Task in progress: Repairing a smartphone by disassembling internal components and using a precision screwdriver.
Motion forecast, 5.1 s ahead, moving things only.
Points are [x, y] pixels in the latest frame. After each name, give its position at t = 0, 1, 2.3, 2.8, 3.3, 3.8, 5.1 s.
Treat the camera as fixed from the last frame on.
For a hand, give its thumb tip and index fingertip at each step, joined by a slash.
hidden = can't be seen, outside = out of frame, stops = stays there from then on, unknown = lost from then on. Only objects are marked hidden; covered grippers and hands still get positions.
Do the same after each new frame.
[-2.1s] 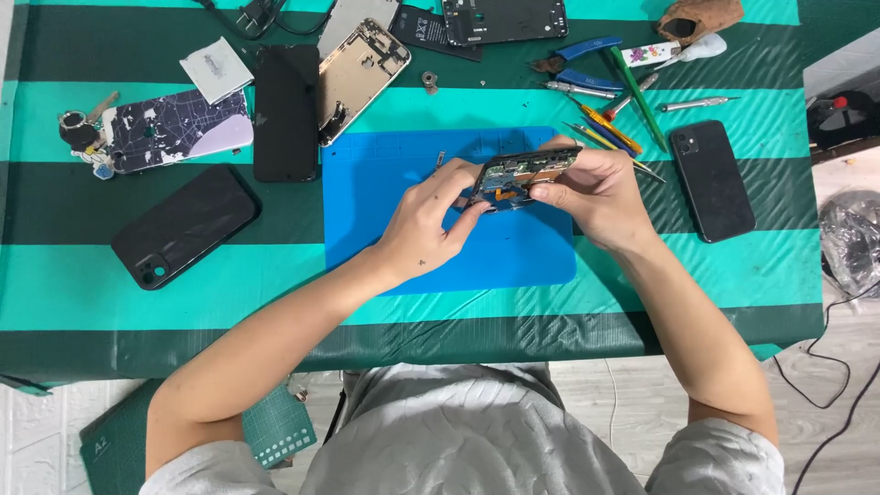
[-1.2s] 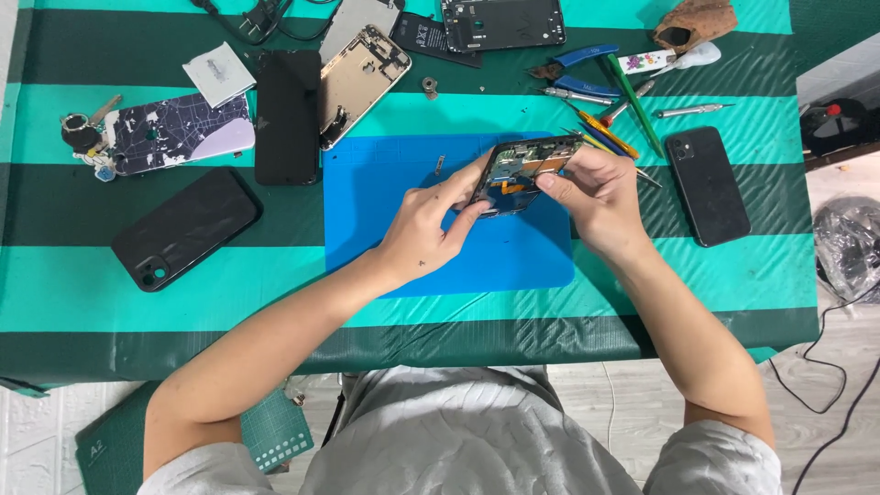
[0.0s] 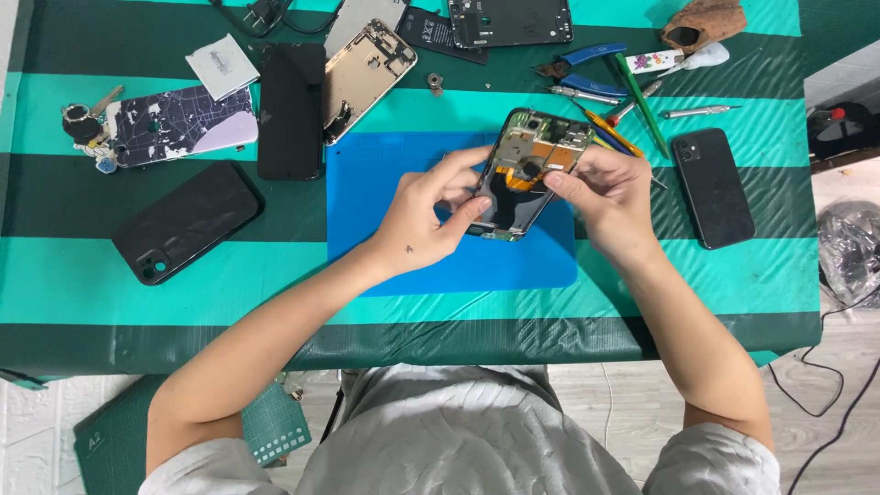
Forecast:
opened smartphone with exposed circuit board: [527, 175] [474, 220] stops
black precision screwdriver with silver collar: hidden [547, 176] [580, 154] [576, 157] [575, 153] [567, 149] [568, 145]
left hand: [488, 199]/[500, 148] [438, 268]/[488, 183] [445, 260]/[478, 219] [458, 252]/[479, 204] [457, 253]/[479, 201] [457, 253]/[479, 199] [444, 158]/[443, 146]
right hand: [548, 169]/[552, 170] [547, 181]/[543, 169] [561, 149]/[574, 150] [558, 150]/[569, 148] [567, 146]/[567, 118] [561, 168]/[564, 104] [554, 153]/[584, 129]

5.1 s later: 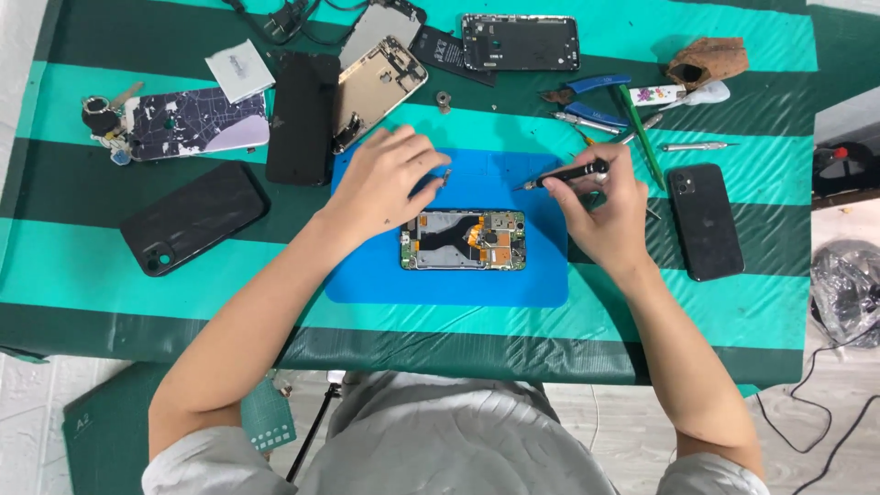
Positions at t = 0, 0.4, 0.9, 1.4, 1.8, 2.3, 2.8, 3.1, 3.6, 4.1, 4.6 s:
black precision screwdriver with silver collar: [564, 175] [548, 184] [534, 185] [538, 185] [531, 184] [537, 189] [530, 200] [530, 201] [532, 203] [544, 204] [542, 209]
left hand: [444, 177]/[445, 166] [444, 178]/[445, 174] [442, 178]/[440, 181] [440, 175]/[442, 181] [440, 174]/[442, 180] [455, 175]/[457, 167] [473, 191]/[475, 188] [472, 191]/[478, 187] [468, 199]/[488, 182] [475, 196]/[461, 132] [474, 201]/[462, 140]
right hand: [550, 182]/[580, 161] [536, 178]/[549, 173] [524, 183]/[518, 174] [528, 182]/[522, 174] [525, 183]/[517, 173] [530, 184]/[520, 176] [523, 198]/[512, 191] [523, 198]/[513, 191] [524, 201]/[513, 193] [541, 200]/[530, 191] [538, 207]/[528, 200]

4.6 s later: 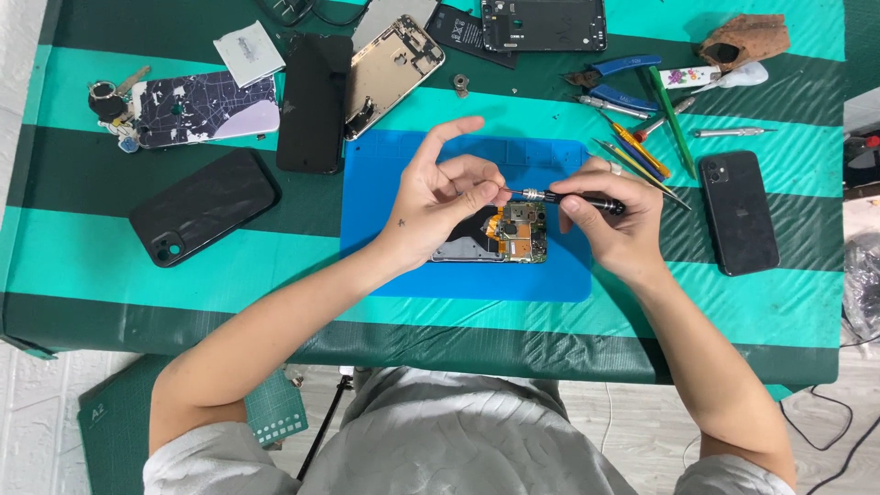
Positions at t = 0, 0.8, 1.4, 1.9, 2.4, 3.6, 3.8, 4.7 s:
black precision screwdriver with silver collar: [567, 198] [563, 199] [565, 202] [566, 189] [562, 182] [598, 159] [599, 157] [611, 156]
left hand: [495, 188]/[482, 123] [492, 184]/[471, 123] [495, 186]/[474, 128] [494, 191]/[476, 135] [491, 185]/[471, 128] [466, 166]/[459, 168] [459, 168]/[459, 170] [487, 242]/[504, 235]
right hand: [562, 195]/[552, 187] [558, 194]/[549, 186] [551, 207]/[570, 189] [557, 198]/[576, 184] [563, 193]/[571, 175] [608, 168]/[607, 150] [610, 167]/[606, 149] [622, 163]/[620, 148]

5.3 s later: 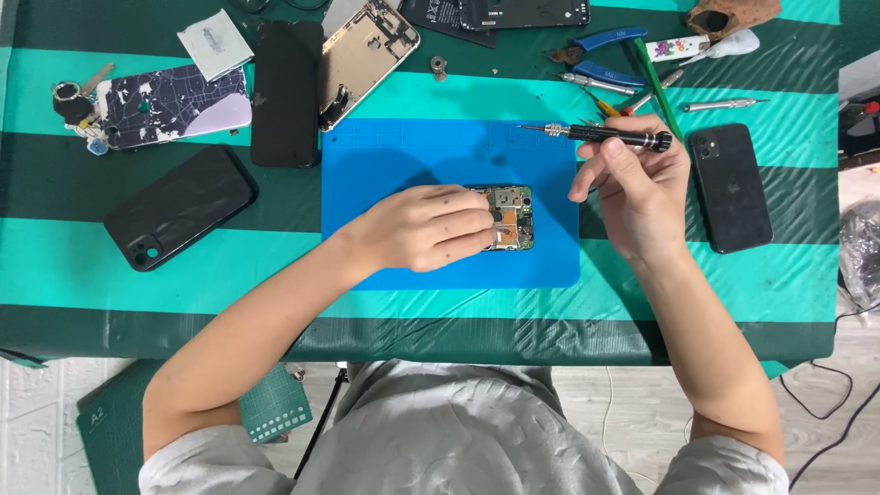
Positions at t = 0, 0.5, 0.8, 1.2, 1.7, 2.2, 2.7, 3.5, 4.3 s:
black precision screwdriver with silver collar: [598, 133] [596, 136] [596, 136] [596, 136] [594, 137] [607, 133] [588, 184] [542, 223] [518, 234]
left hand: [489, 233]/[491, 230] [497, 229]/[483, 234] [498, 228]/[485, 231] [497, 226]/[490, 229] [475, 227]/[470, 236] [477, 234]/[483, 237] [479, 249]/[489, 236] [477, 240]/[481, 235] [475, 236]/[479, 239]
right hand: [608, 143]/[606, 127] [607, 143]/[604, 126] [606, 142]/[604, 125] [605, 143]/[602, 128] [605, 143]/[602, 128] [618, 135]/[612, 120] [584, 192]/[581, 178] [524, 237]/[531, 222] [508, 241]/[513, 234]

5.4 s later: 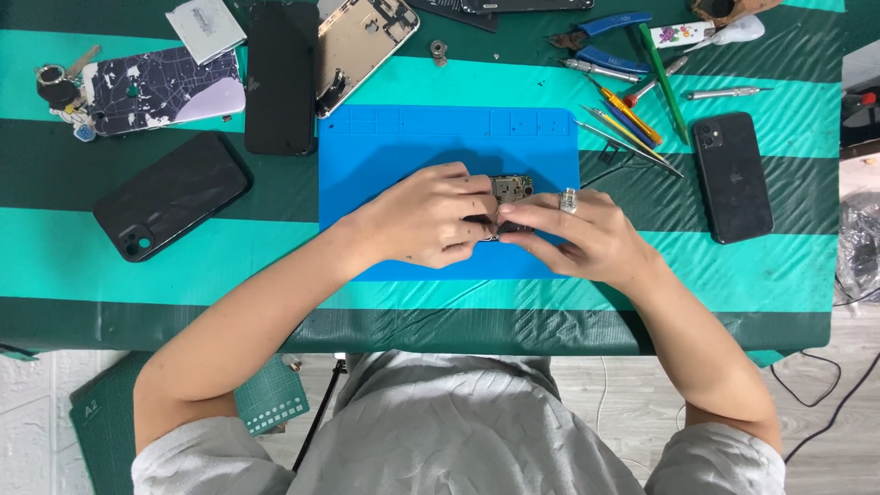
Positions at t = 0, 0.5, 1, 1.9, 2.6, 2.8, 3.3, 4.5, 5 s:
black precision screwdriver with silver collar: [506, 227] [502, 229] [496, 229] [495, 226] [493, 223] [494, 226] [494, 221] [497, 215] [562, 134]
left hand: [479, 225]/[479, 232] [479, 227]/[481, 234] [476, 225]/[468, 235] [476, 226]/[466, 235] [476, 228]/[469, 234] [475, 229]/[467, 235] [476, 228]/[460, 234] [480, 230]/[480, 237] [483, 232]/[479, 233]
right hand: [507, 237]/[500, 211] [497, 239]/[495, 220] [501, 249]/[490, 234] [493, 244]/[496, 229] [497, 239]/[493, 228] [503, 237]/[487, 228] [492, 237]/[495, 220] [498, 232]/[506, 206] [552, 134]/[591, 131]

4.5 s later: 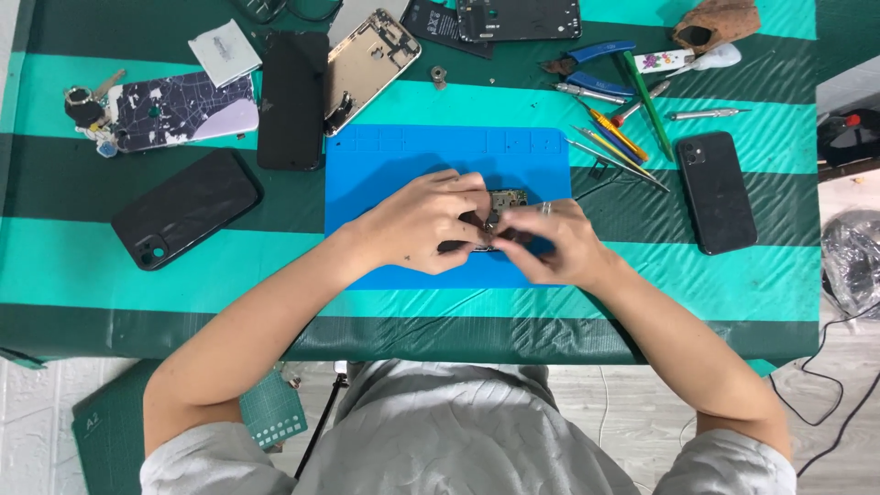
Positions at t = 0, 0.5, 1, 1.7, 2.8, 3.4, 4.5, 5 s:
black precision screwdriver with silver collar: [492, 224] [553, 150] [538, 154] [542, 172] [540, 179] [549, 173] [562, 176] [555, 182]
left hand: [477, 239]/[477, 245] [479, 240]/[476, 242] [458, 169]/[463, 170] [467, 171]/[476, 166] [471, 177]/[488, 169] [481, 183]/[488, 165] [491, 198]/[483, 165] [485, 190]/[479, 164]
right hand: [494, 240]/[500, 215] [543, 150]/[579, 147] [525, 152]/[554, 150] [531, 171]/[565, 165] [526, 180]/[563, 172] [550, 166]/[584, 158] [567, 172]/[608, 167] [556, 180]/[594, 174]

